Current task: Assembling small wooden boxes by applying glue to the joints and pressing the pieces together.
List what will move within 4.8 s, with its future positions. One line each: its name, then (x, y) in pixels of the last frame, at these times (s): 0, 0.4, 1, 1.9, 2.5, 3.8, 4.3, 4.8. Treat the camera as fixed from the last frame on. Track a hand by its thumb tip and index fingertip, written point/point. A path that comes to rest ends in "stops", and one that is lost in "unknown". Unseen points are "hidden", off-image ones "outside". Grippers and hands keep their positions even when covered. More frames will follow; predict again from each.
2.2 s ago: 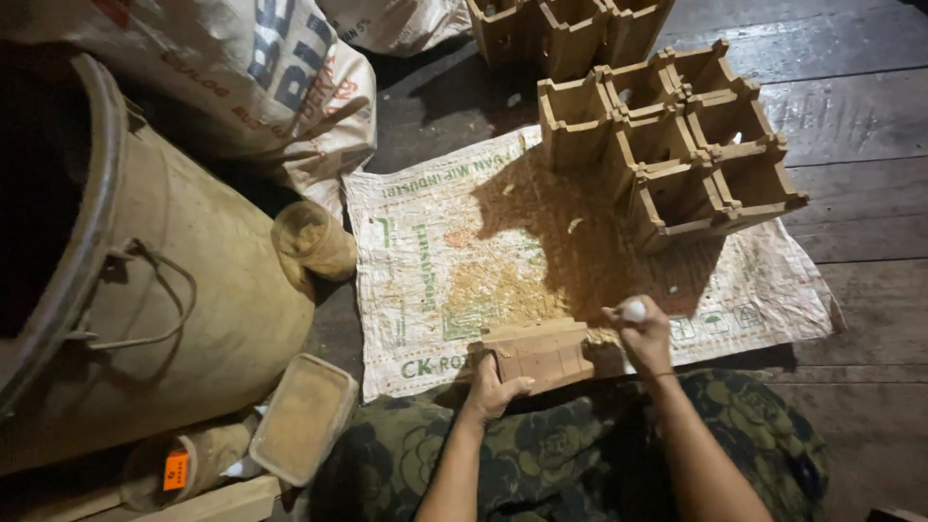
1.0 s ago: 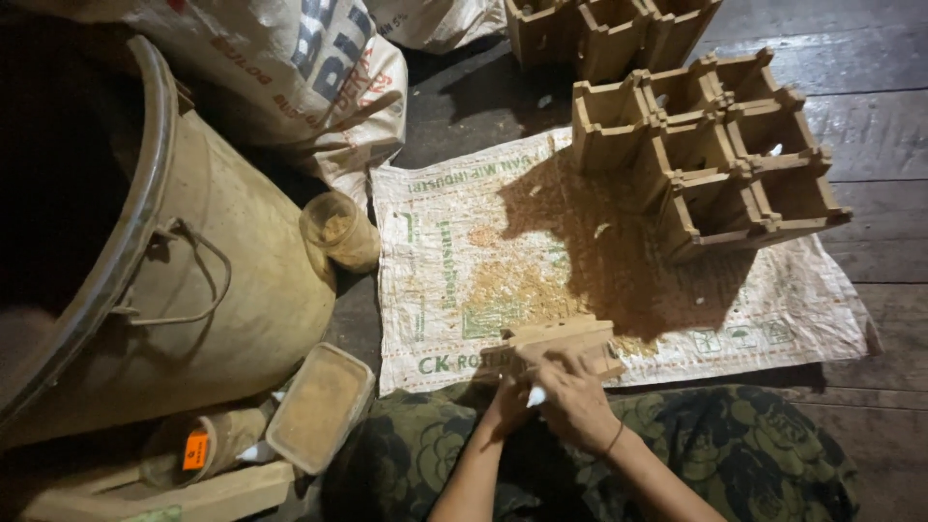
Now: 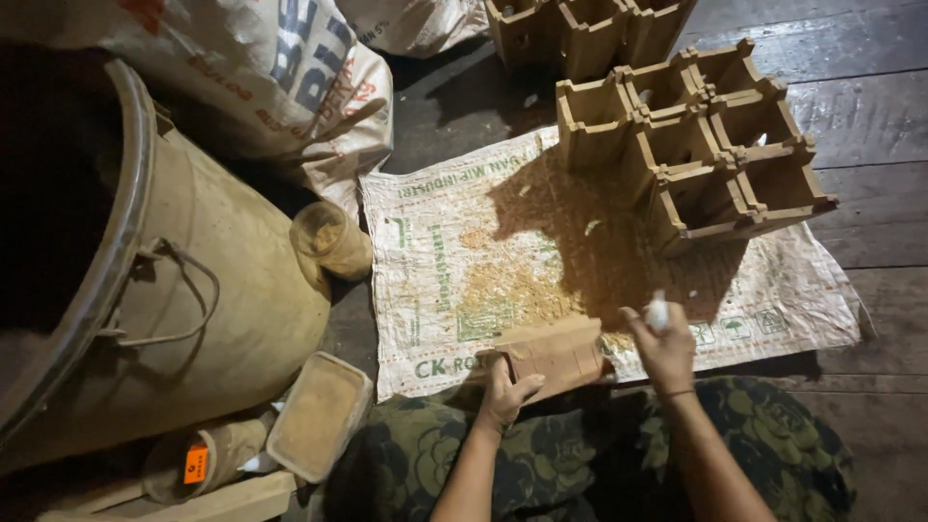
small white glue bottle: (657, 313) (598, 337) (619, 321) (525, 364) (522, 364) (528, 360) (538, 357) (547, 354)
left hand: (544, 381)/(534, 351) (549, 391)/(544, 368) (553, 389)/(538, 360) (555, 385)/(533, 385) (552, 386)/(537, 386) (557, 387)/(546, 367) (552, 390)/(530, 378) (558, 389)/(531, 374)
right hand: (626, 315)/(650, 315) (586, 347)/(600, 338) (620, 347)/(624, 316) (533, 377)/(534, 361) (535, 377)/(528, 361) (538, 376)/(534, 360) (547, 371)/(543, 359) (554, 360)/(552, 357)

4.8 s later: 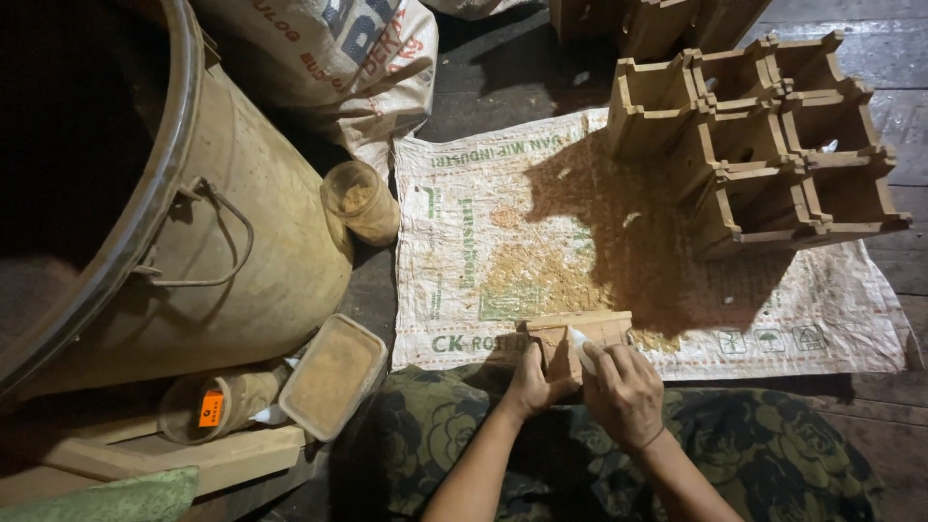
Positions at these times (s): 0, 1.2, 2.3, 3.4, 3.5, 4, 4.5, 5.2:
small tapered wooden box: (577, 341) (576, 346) (575, 344) (496, 268) (493, 271) (511, 285) (508, 266) (528, 285)
small white glue bottle: (580, 345) (612, 342) (631, 341) (731, 313) (727, 314) (732, 305) (730, 297) (730, 297)
left hand: (579, 381)/(552, 362) (584, 378)/(583, 346) (582, 378)/(574, 338) (511, 308)/(502, 286) (494, 296)/(489, 280) (499, 308)/(474, 282) (500, 287)/(482, 263) (506, 297)/(501, 292)
right hand: (587, 353)/(585, 349) (613, 349)/(618, 346) (633, 343)/(637, 343) (718, 323)/(729, 320) (716, 325)/(727, 322) (730, 319)/(748, 308) (658, 342)/(668, 302) (623, 323)/(614, 308)

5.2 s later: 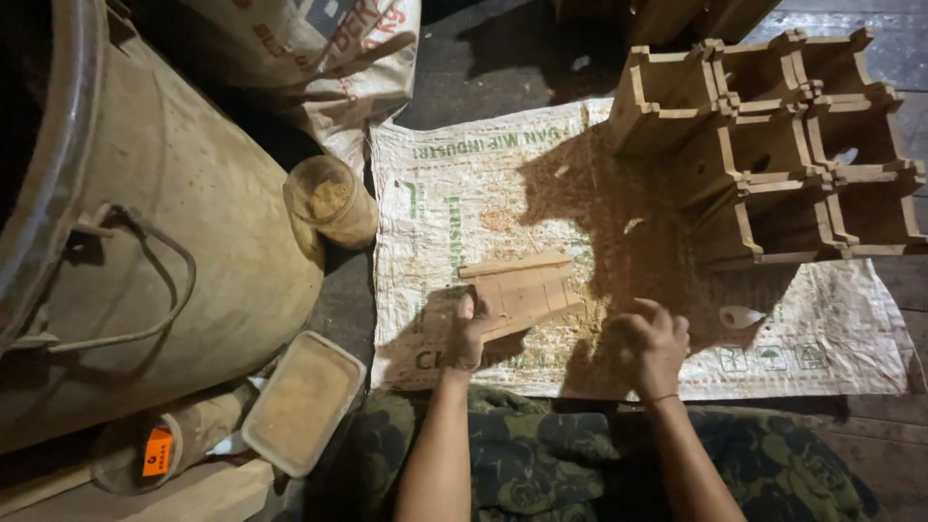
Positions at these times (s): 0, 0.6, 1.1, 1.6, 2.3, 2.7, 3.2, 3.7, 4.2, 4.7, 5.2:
small tapered wooden box: (519, 294) (535, 307) (536, 310) (540, 313) (528, 302) stops
left hand: (495, 307)/(490, 301) (496, 317)/(506, 312) (502, 323)/(505, 318) (508, 322)/(504, 324) (496, 314)/(502, 308) (495, 317)/(499, 319) (513, 307)/(520, 294) (503, 320)/(492, 283) (496, 325)/(500, 305) (491, 318)/(495, 301) (490, 306)/(499, 276)
right hand: (621, 338)/(613, 323) (585, 331)/(592, 314) (580, 331)/(586, 319) (576, 347)/(592, 322) (562, 356)/(565, 328) (555, 353)/(558, 326) (609, 346)/(609, 346) (550, 342)/(548, 327) (558, 342)/(564, 322) (539, 352)/(549, 328) (580, 333)/(583, 321)

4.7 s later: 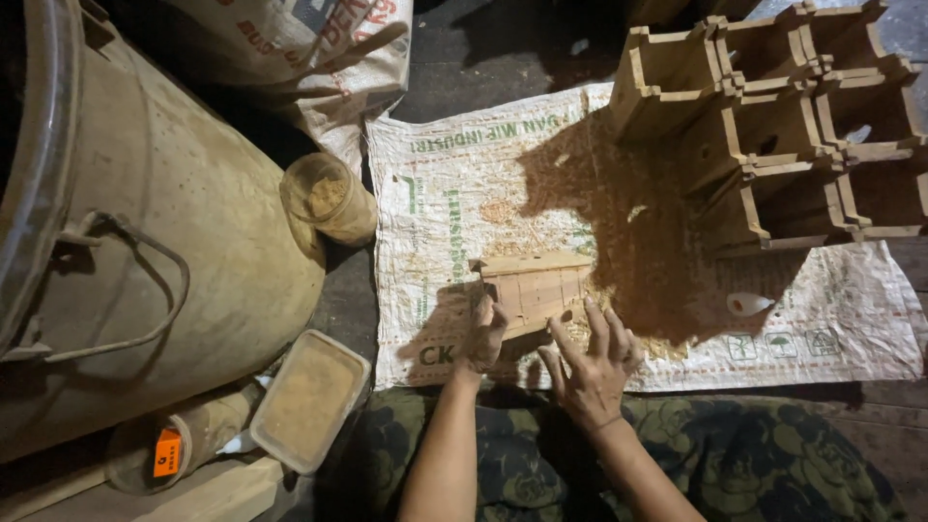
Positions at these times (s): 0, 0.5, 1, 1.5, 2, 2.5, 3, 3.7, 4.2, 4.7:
left hand: (494, 313)/(499, 295) (492, 301)/(501, 270) (495, 293)/(496, 266) (483, 300)/(506, 270) (485, 289)/(510, 259) (480, 283)/(512, 255) (471, 303)/(520, 274) (472, 304)/(517, 267) (474, 281)/(508, 262) (479, 296)/(494, 288)
right hand: (543, 346)/(552, 322) (584, 326)/(587, 313) (584, 325)/(593, 333) (535, 343)/(540, 312) (635, 341)/(629, 322) (600, 329)/(609, 335) (516, 342)/(500, 323) (521, 349)/(501, 345) (623, 344)/(627, 342) (594, 314)/(606, 294)

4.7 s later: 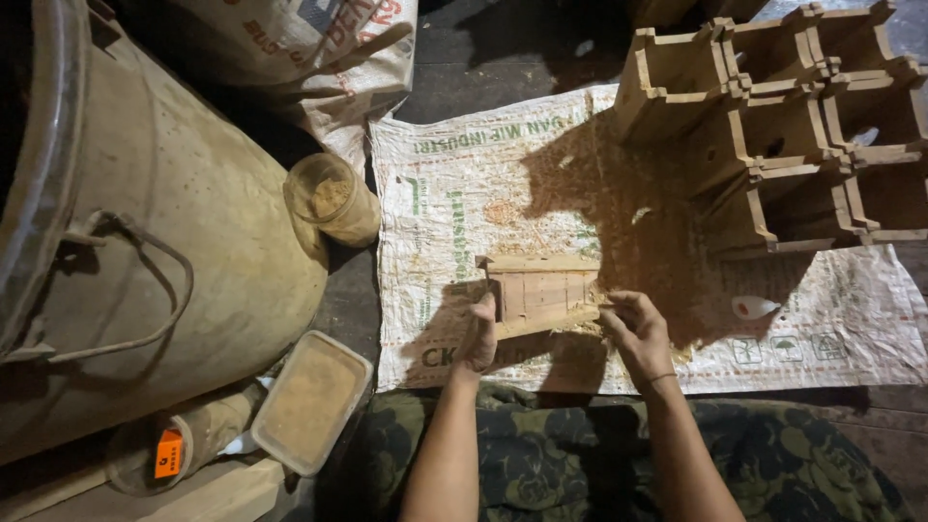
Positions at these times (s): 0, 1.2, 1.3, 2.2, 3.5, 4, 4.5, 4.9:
left hand: (485, 294)/(499, 286) (483, 306)/(502, 286) (479, 306)/(503, 286) (482, 293)/(505, 271) (481, 304)/(505, 281) (490, 300)/(511, 274) (490, 303)/(513, 270) (498, 292)/(518, 270)
right hand: (600, 313)/(612, 293) (553, 349)/(553, 326) (548, 348)/(549, 326) (561, 337)/(562, 332) (526, 320)/(537, 303) (581, 301)/(591, 301) (611, 345)/(612, 341) (542, 350)/(521, 340)

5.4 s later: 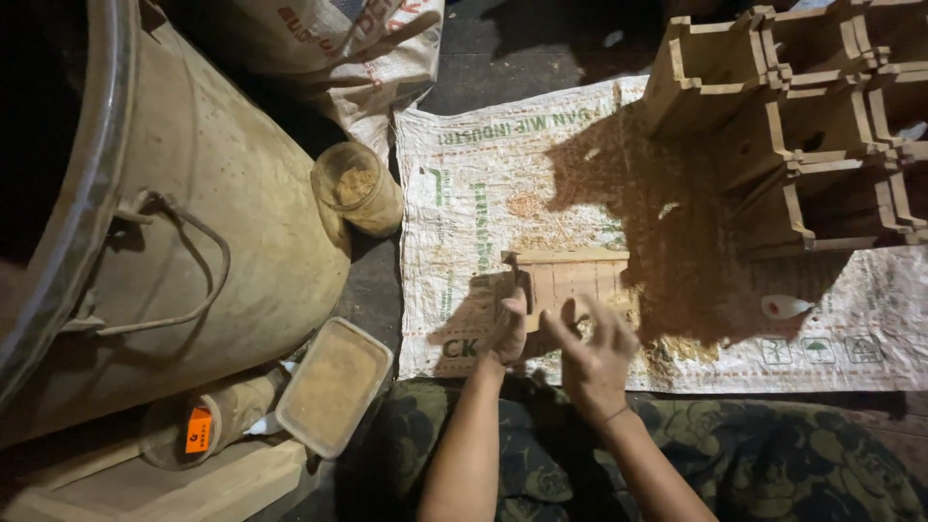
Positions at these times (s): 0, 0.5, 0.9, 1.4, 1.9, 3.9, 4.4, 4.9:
small white glue bottle: (784, 306) (784, 306) (784, 306) (784, 306) (781, 305) (599, 348) (582, 343) (561, 344)
left hand: (526, 279)/(544, 250) (517, 288)/(533, 266) (530, 290)/(537, 261) (522, 286)/(548, 260) (498, 277)/(527, 253) (531, 311)/(536, 290) (502, 291)/(550, 260) (506, 285)/(548, 266)
right hand: (576, 331)/(546, 320) (576, 334)/(541, 327) (558, 351)/(529, 345) (759, 335)/(827, 318) (762, 311)/(774, 310) (593, 352)/(594, 323) (583, 352)/(588, 330) (562, 353)/(566, 332)

